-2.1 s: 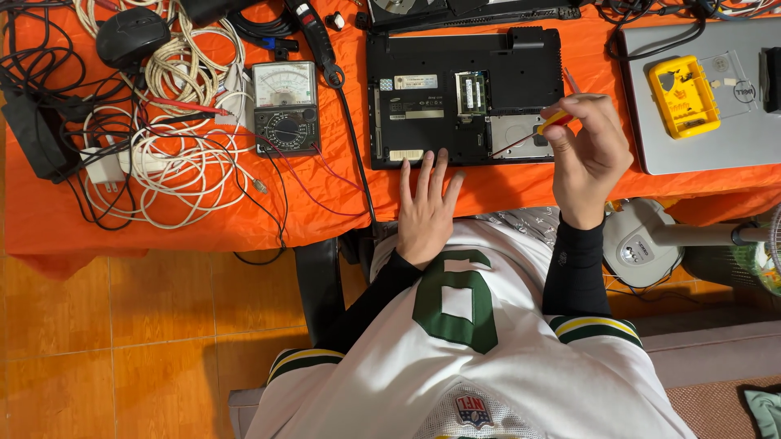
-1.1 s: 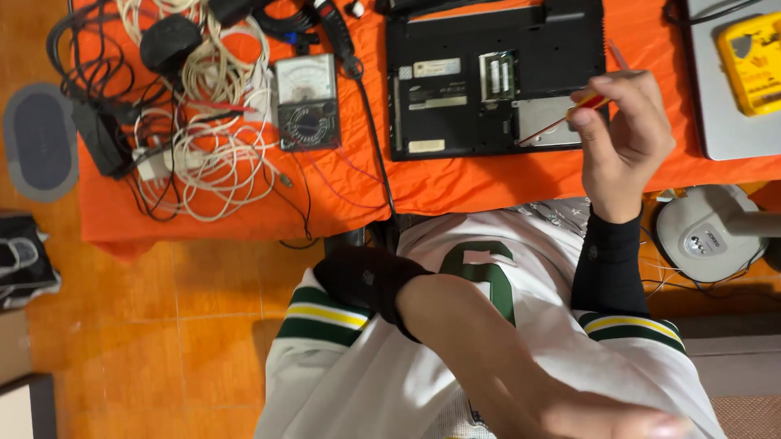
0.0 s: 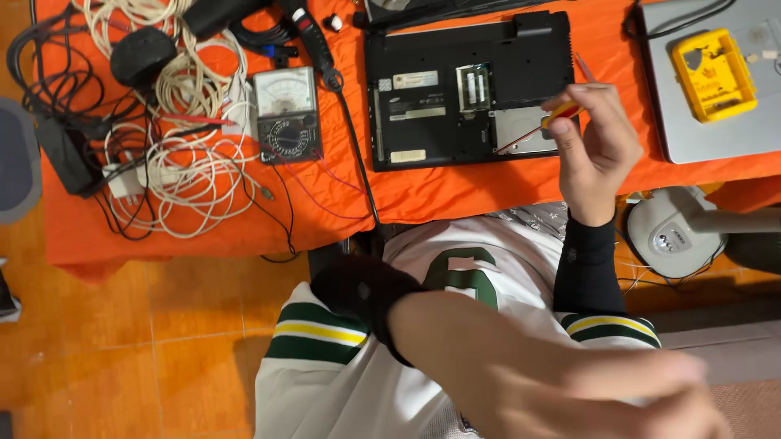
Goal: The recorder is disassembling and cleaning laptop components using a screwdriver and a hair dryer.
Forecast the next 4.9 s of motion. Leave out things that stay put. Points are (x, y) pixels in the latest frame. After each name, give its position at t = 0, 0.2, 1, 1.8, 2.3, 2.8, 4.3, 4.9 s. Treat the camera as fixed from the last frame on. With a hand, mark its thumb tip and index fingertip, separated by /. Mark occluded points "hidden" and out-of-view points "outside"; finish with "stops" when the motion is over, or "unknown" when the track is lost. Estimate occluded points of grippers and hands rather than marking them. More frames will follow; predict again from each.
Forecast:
yellow-handled screwdriver: (541, 127) (543, 125) (539, 132) (712, 78) (629, 83) (617, 74) stops
black hair dryer: (238, 7) (238, 7) (238, 7) (238, 7) (238, 7) (238, 7) outside outside
left hand: (586, 376)/(622, 385) (538, 380)/(542, 395) (498, 209)/(485, 171) (495, 205)/(485, 172) (495, 204)/(486, 173) (494, 212)/(490, 181) (485, 219)/(493, 196) (462, 222)/(468, 222)
right hand: (551, 118)/(567, 95) (552, 116)/(566, 93) (540, 121)/(565, 96) (719, 70)/(742, 73) (637, 98)/(638, 92) (638, 108)/(640, 94) outside (608, 24)/(597, 32)

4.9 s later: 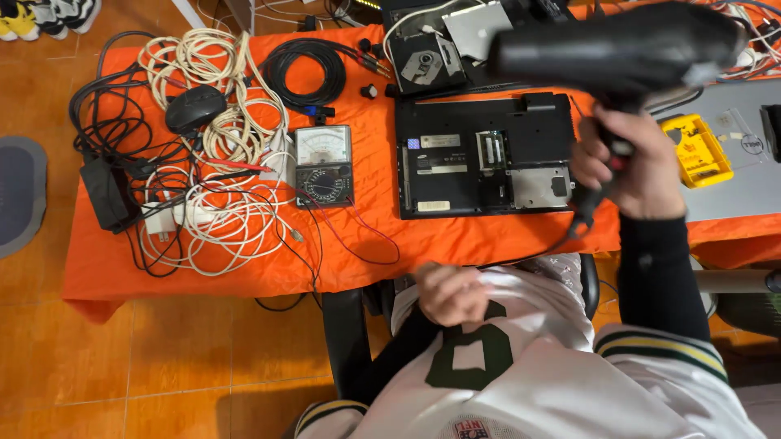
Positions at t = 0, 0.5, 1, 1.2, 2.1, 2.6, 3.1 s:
black hair dryer: (628, 59) (733, 208) (691, 214) (686, 222) (712, 243) (708, 256) (701, 250)
left hand: (481, 280)/(489, 280) (443, 202)/(425, 179) (460, 213)/(428, 176) (457, 210)/(426, 174) stops
right hand: (610, 118)/(600, 122) (680, 234)/(688, 236) (648, 241)/(658, 228) (645, 250)/(655, 235) (663, 254)/(682, 235) (680, 268)/(699, 239) (674, 272)/(701, 233)

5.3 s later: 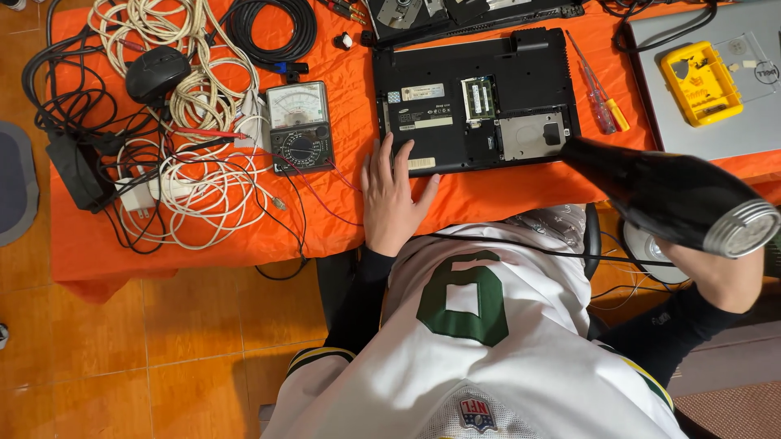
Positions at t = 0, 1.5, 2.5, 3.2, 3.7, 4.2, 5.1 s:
black hair dryer: (671, 198) (690, 189) (685, 192) (671, 197) (683, 191) (686, 193) (677, 189)

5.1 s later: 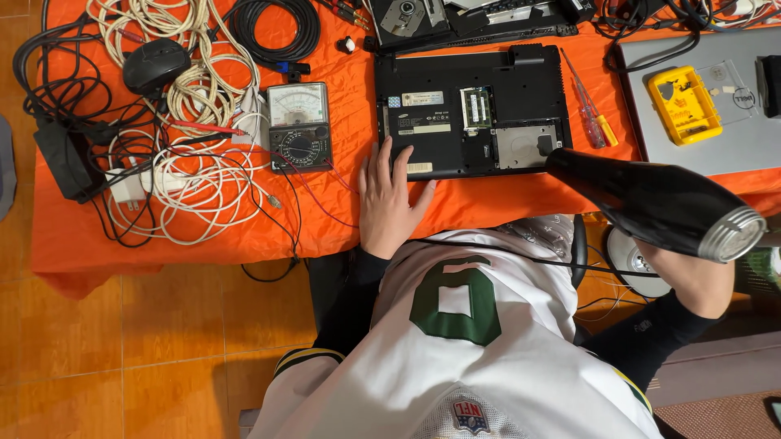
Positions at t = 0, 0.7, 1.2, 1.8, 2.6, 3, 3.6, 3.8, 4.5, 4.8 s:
black hair dryer: (661, 204) (661, 209) (667, 209) (662, 200) (580, 161) (565, 133) (560, 98) (561, 90) (556, 79) (554, 82)
right hand: (629, 223)/(640, 201) (631, 228)/(638, 204) (635, 229)/(645, 206) (632, 228)/(638, 204) (550, 181)/(556, 159) (538, 157)/(544, 129) (536, 134)/(543, 102) (539, 128)/(539, 96) (544, 120)/(544, 93) (540, 119)/(543, 92)

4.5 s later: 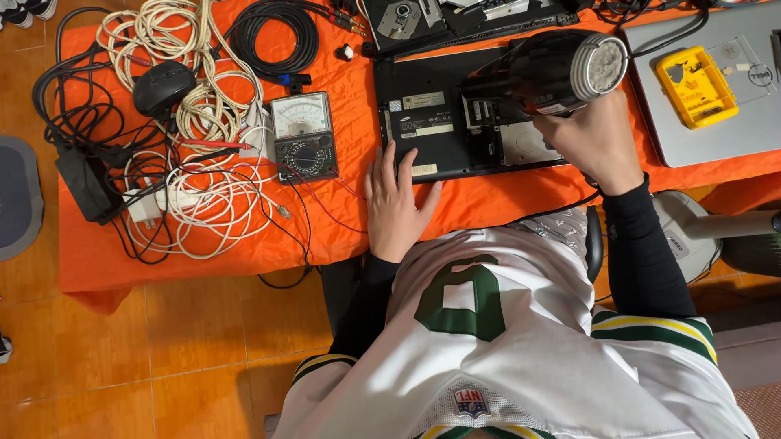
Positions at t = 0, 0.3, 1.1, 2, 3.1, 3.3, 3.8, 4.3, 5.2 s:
black hair dryer: (547, 74) (544, 78) (558, 81) (558, 90) (564, 94) (564, 92) (563, 90) (576, 106) (676, 126)
right hand: (538, 115)/(536, 89) (534, 115)/(535, 88) (548, 121)/(549, 90) (545, 128)/(550, 91) (547, 133)/(552, 100) (546, 131)/(553, 97) (551, 131)/(552, 100) (552, 144)/(558, 114) (645, 166)/(650, 140)

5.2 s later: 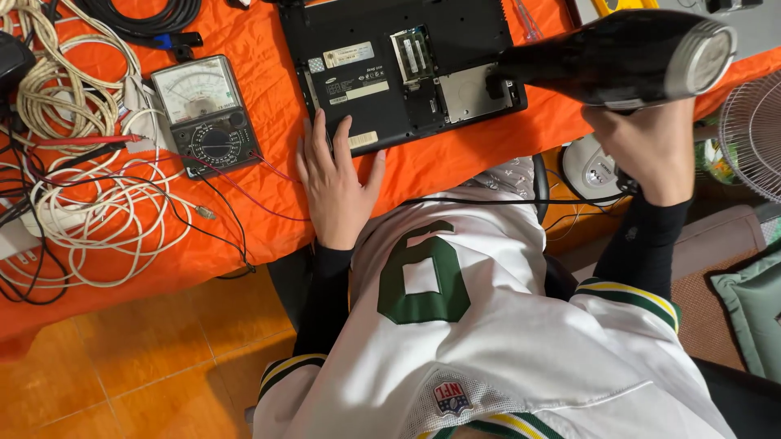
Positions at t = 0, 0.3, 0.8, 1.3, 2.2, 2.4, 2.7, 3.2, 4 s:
black hair dryer: (622, 59) (639, 80) (550, 91) (493, 33) (515, 12) (512, 14) (512, 35) (544, 73) (545, 105)
right hand: (592, 107)/(596, 77) (607, 125)/(618, 96) (524, 133)/(522, 98) (478, 88)/(475, 42) (497, 65)/(498, 31) (496, 70)/(497, 32) (491, 81)/(493, 52) (514, 114)/(519, 93) (510, 141)/(516, 119)

